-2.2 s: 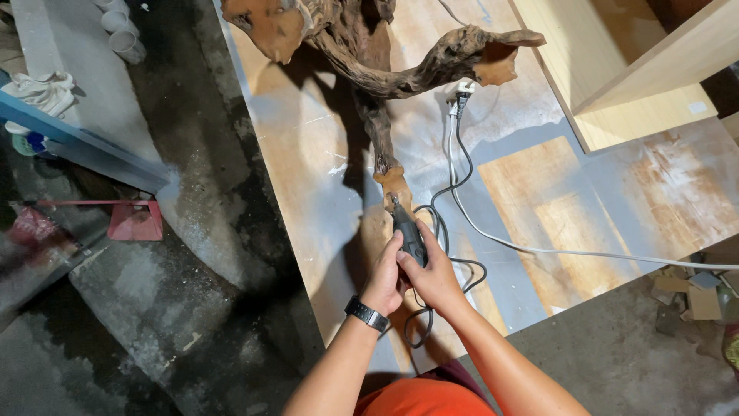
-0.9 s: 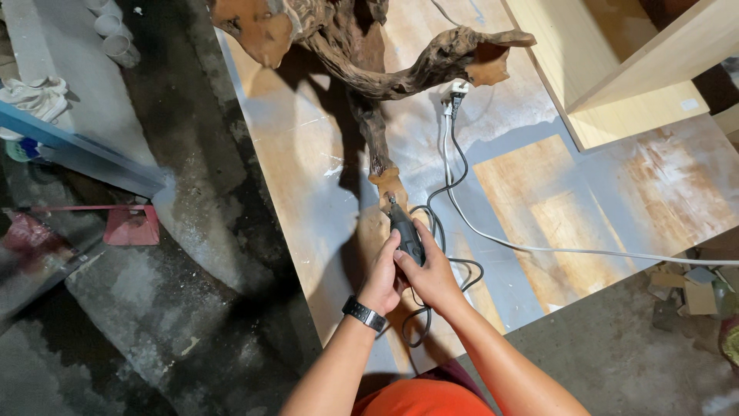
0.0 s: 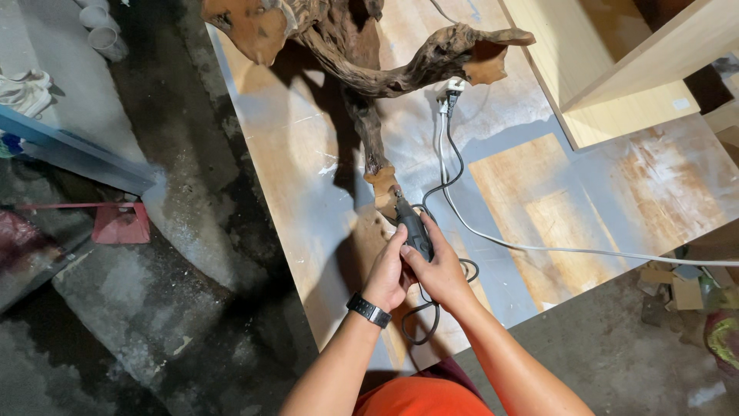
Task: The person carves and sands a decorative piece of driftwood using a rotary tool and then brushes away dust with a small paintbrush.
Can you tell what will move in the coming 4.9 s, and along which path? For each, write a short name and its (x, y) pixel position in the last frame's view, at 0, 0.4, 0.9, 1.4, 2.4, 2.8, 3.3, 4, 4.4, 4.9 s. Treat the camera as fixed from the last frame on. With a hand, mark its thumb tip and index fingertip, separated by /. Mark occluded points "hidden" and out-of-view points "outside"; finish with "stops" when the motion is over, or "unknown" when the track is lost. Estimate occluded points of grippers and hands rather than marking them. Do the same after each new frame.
black corded rotary tool: (413, 229) (410, 229) (400, 232) (394, 233) (413, 228) (411, 231) stops
left hand: (404, 225)/(416, 236) (403, 223)/(416, 234) (390, 229)/(405, 239) (384, 228)/(400, 237) (403, 223)/(418, 232) (403, 226)/(418, 238) (403, 227)/(416, 240) (401, 233)/(412, 246) (394, 231)/(404, 241) (398, 232)/(410, 239)
right hand: (404, 247)/(423, 213) (402, 247)/(420, 213) (390, 250)/(406, 215) (387, 252)/(402, 218) (404, 246)/(422, 212) (403, 253)/(419, 216) (405, 253)/(419, 215) (406, 256)/(415, 219) (398, 259)/(409, 221) (404, 256)/(415, 220)

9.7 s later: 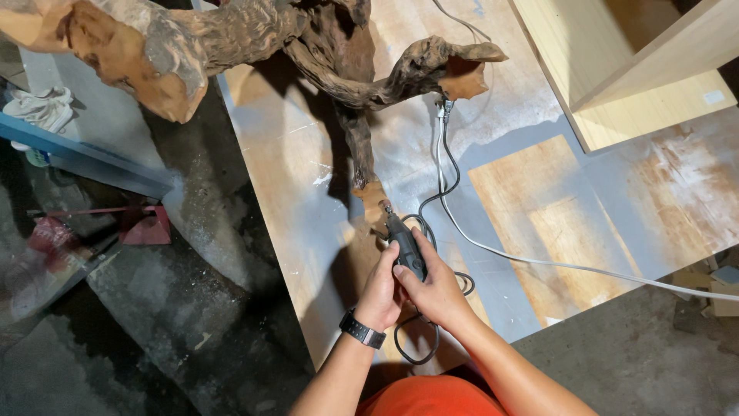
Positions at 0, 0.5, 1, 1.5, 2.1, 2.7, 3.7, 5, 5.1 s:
black corded rotary tool: (405, 244) (403, 245) (394, 250) (390, 249) (384, 252) (402, 277) (445, 301) (484, 269) (487, 272)
left hand: (397, 239)/(412, 246) (396, 239)/(410, 244) (386, 243)/(400, 247) (385, 243)/(397, 248) (377, 246)/(388, 251) (405, 256)/(403, 258) (454, 299)/(454, 287) (477, 343)/(456, 323) (469, 352)/(453, 334)
right hand: (396, 271)/(410, 229) (394, 271)/(408, 227) (384, 274)/(399, 231) (381, 274)/(398, 234) (373, 275)/(391, 235) (419, 291)/(405, 253) (428, 336)/(454, 281) (484, 292)/(498, 260) (487, 294)/(504, 261)

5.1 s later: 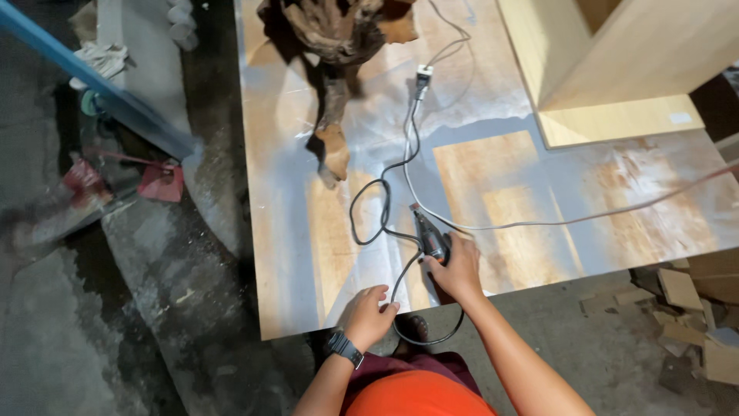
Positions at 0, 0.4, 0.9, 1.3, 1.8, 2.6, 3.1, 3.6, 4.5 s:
left hand: (396, 303)/(388, 289) (341, 319)/(341, 306) (187, 326)/(196, 345) (130, 283)/(148, 270) (82, 219)/(97, 212) outside outside outside outside
right hand: (427, 257)/(449, 231) (396, 272)/(402, 250) (203, 296)/(203, 285) (161, 233)/(159, 228) (79, 161)/(77, 161) outside outside outside outside

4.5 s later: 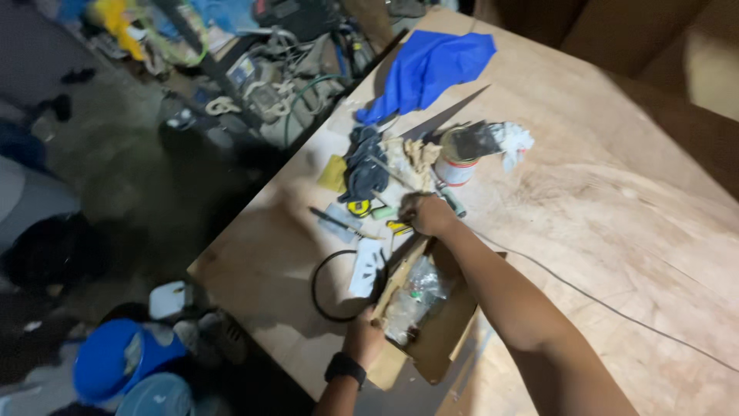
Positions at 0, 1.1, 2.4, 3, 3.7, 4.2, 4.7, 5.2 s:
left hand: (379, 322)/(384, 311) outside unknown
right hand: (415, 219)/(399, 217) outside unknown

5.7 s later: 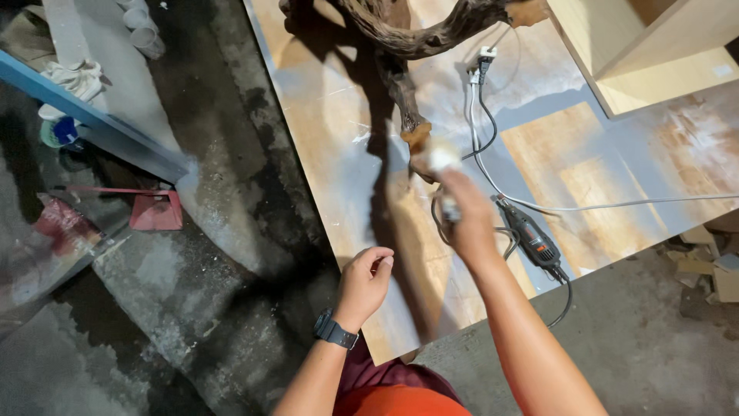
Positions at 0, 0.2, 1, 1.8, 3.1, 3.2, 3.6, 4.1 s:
black corded rotary tool: (530, 237) (530, 237) (530, 237) (530, 237) (527, 227) (523, 226) (518, 223) (511, 219)
small paintbrush: (445, 183) (406, 198) (406, 186) (410, 218) (430, 240) (423, 232) stops
left hand: (388, 260)/(392, 254) (387, 249)/(391, 244) (392, 233)/(393, 232) (385, 218)/(399, 217) (436, 239)/(432, 230) (464, 225)/(458, 210) (487, 210)/(481, 199) (420, 167)/(398, 161)
right hand: (438, 195)/(438, 173) (398, 210)/(395, 191) (401, 205)/(391, 189) (415, 240)/(399, 225) (523, 247)/(530, 214) (520, 246)/(523, 211) (511, 243)/(505, 206) (503, 239)/(503, 201)

